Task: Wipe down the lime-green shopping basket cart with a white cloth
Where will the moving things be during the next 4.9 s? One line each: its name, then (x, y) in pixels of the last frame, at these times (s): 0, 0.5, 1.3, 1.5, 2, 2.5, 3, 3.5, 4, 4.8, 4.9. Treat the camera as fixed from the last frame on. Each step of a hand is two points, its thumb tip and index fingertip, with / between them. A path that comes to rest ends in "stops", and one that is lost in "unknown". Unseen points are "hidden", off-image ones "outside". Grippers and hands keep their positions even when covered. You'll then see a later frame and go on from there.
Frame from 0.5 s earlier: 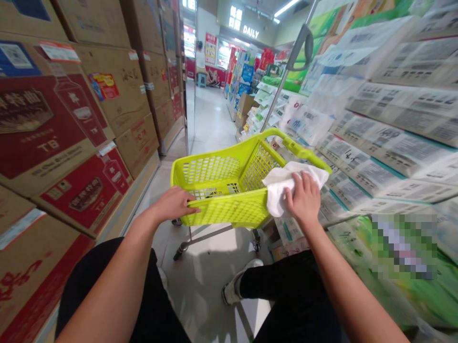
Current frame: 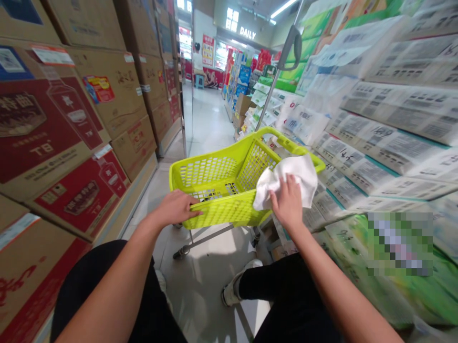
lime-green shopping basket cart: (236, 181) (236, 180) (238, 180) (237, 180) (237, 179) (239, 177) (236, 176) (237, 178) (239, 191) (213, 174) (211, 169)
white cloth: (286, 181) (261, 196) (272, 190) (260, 196) (236, 204) (224, 206) (235, 205) (248, 209) (256, 222) (226, 213) (230, 210)
left hand: (201, 212)/(192, 212) (203, 211)/(194, 212) (212, 213)/(203, 212) (211, 213)/(202, 213) (208, 211)/(198, 213) (205, 214)/(202, 215) (214, 224)/(216, 218) (189, 211)/(190, 199) (208, 240)/(195, 227) (208, 224)/(200, 221) (209, 222)/(207, 218)
right hand: (270, 193)/(279, 177) (259, 193)/(260, 180) (266, 194)/(272, 180) (258, 203)/(262, 186) (242, 207)/(246, 188) (228, 212)/(231, 192) (230, 207)/(236, 200) (246, 209)/(248, 200) (251, 227)/(256, 208) (218, 236)/(224, 219) (222, 224)/(230, 215)

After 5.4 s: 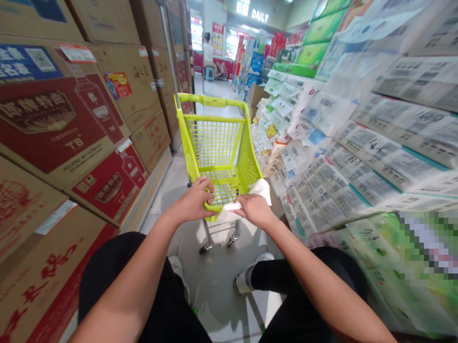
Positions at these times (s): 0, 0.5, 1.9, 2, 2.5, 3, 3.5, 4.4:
lime-green shopping basket cart: (218, 159) (224, 160) (227, 157) (229, 159) (230, 159) (228, 158) (229, 159) (226, 162)
white cloth: (254, 193) (246, 201) (247, 201) (246, 208) (245, 207) (257, 200) (255, 203) (253, 220)
left hand: (218, 215)/(209, 208) (216, 212)/(208, 208) (229, 207)/(223, 207) (230, 203)/(227, 206) (232, 202)/(230, 206) (231, 213)/(222, 206) (227, 212)/(219, 208) (250, 217)/(241, 201)
right hand: (230, 211)/(238, 206) (229, 207)/(237, 208) (247, 198)/(249, 205) (237, 201)/(239, 207) (233, 203)/(234, 209) (262, 197)/(261, 205) (244, 207)/(252, 208) (266, 204)/(266, 187)

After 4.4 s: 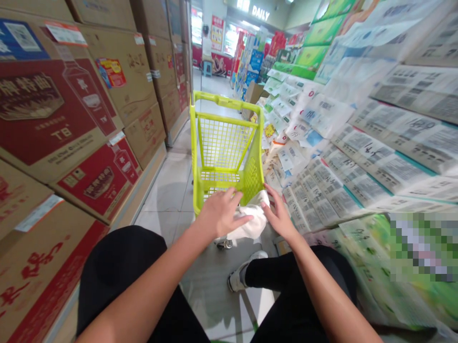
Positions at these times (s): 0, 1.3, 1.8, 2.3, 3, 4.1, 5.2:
lime-green shopping basket cart: (226, 160) (226, 161) (225, 164) (223, 164) (226, 167) (233, 178) (234, 185)
white cloth: (252, 219) (252, 200) (251, 189) (249, 182) (254, 180) (260, 163) (263, 161)
left hand: (249, 215)/(240, 199) (249, 225)/(243, 199) (241, 225)/(232, 216) (235, 220)/(228, 219) (233, 227)/(228, 225) (246, 240)/(240, 241) (243, 253)/(241, 252)
right hand: (265, 203)/(265, 186) (259, 190)/(261, 196) (260, 167)/(261, 166) (251, 184)/(264, 169) (270, 169)/(269, 170) (261, 170)/(273, 152) (266, 165)/(276, 149)

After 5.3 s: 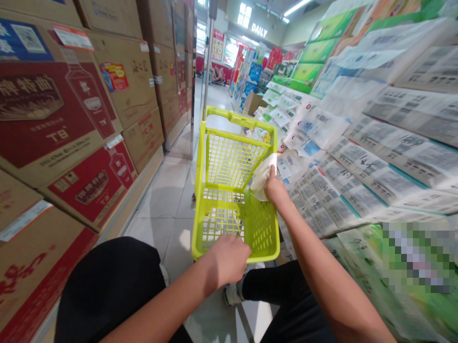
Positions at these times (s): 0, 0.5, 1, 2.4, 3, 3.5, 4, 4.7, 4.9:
lime-green shopping basket cart: (235, 191) (238, 195) (234, 186) (237, 186) (236, 179) (235, 182) (236, 178) stops
white cloth: (262, 176) (266, 167) (260, 181) (259, 178) (257, 200) (260, 166) (259, 198) (263, 187) (264, 195)
left hand: (244, 265)/(242, 261) (245, 277)/(245, 274) (242, 254)/(238, 251) (247, 249)/(240, 250) (243, 240)/(237, 238) (245, 245)/(239, 243) (243, 240)/(238, 239) (243, 239)/(236, 239) (244, 238)/(240, 238)
right hand: (268, 182)/(275, 166) (270, 171)/(280, 155) (263, 189)/(274, 172) (264, 180)/(274, 163) (263, 204)/(272, 184) (259, 175)/(273, 157) (262, 203)/(275, 187) (263, 191)/(268, 175) (265, 197)/(269, 180)

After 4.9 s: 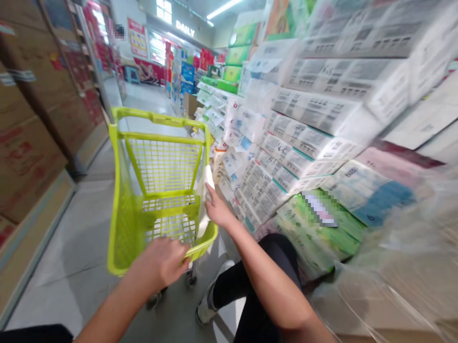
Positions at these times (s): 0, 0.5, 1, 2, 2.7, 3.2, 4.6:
lime-green shopping basket cart: (161, 192) (168, 199) (175, 196) (172, 201) (172, 200) (166, 193) (164, 191)
white cloth: (205, 200) (208, 202) (212, 187) (214, 190) (207, 194) (208, 213) (203, 224)
left hand: (186, 255)/(184, 256) (180, 241)/(187, 226) (174, 239)/(166, 222) (178, 235)/(174, 231) (197, 269)/(189, 258) (187, 246)/(180, 249) (145, 219)/(130, 196)
right hand: (205, 202)/(208, 183) (211, 203)/(211, 186) (221, 188)/(219, 180) (222, 193)/(223, 188) (210, 188)/(211, 169) (214, 211)/(217, 190) (188, 241)/(196, 234)

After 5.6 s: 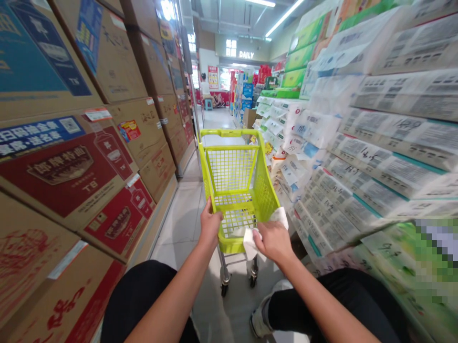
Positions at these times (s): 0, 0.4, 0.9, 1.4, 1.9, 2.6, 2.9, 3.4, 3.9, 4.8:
white cloth: (263, 232) (272, 226) (292, 202) (284, 206) (262, 204) (257, 200) (245, 203) (251, 204) (250, 202) (258, 199)
left hand: (223, 217)/(217, 194) (230, 215)/(218, 199) (227, 205)/(221, 190) (229, 199)/(216, 198) (236, 201)/(219, 200) (238, 196)/(221, 193) (224, 195)/(213, 193) (224, 188)/(213, 193) (226, 187)/(216, 191) (228, 187)/(217, 191)
right hand: (252, 231)/(258, 236) (260, 227)/(264, 232) (301, 207)/(294, 208) (292, 184)/(285, 196) (261, 197)/(263, 202) (257, 192)/(259, 198) (246, 196)/(248, 201) (251, 195)/(252, 200) (250, 198)/(254, 196) (266, 182)/(262, 193)

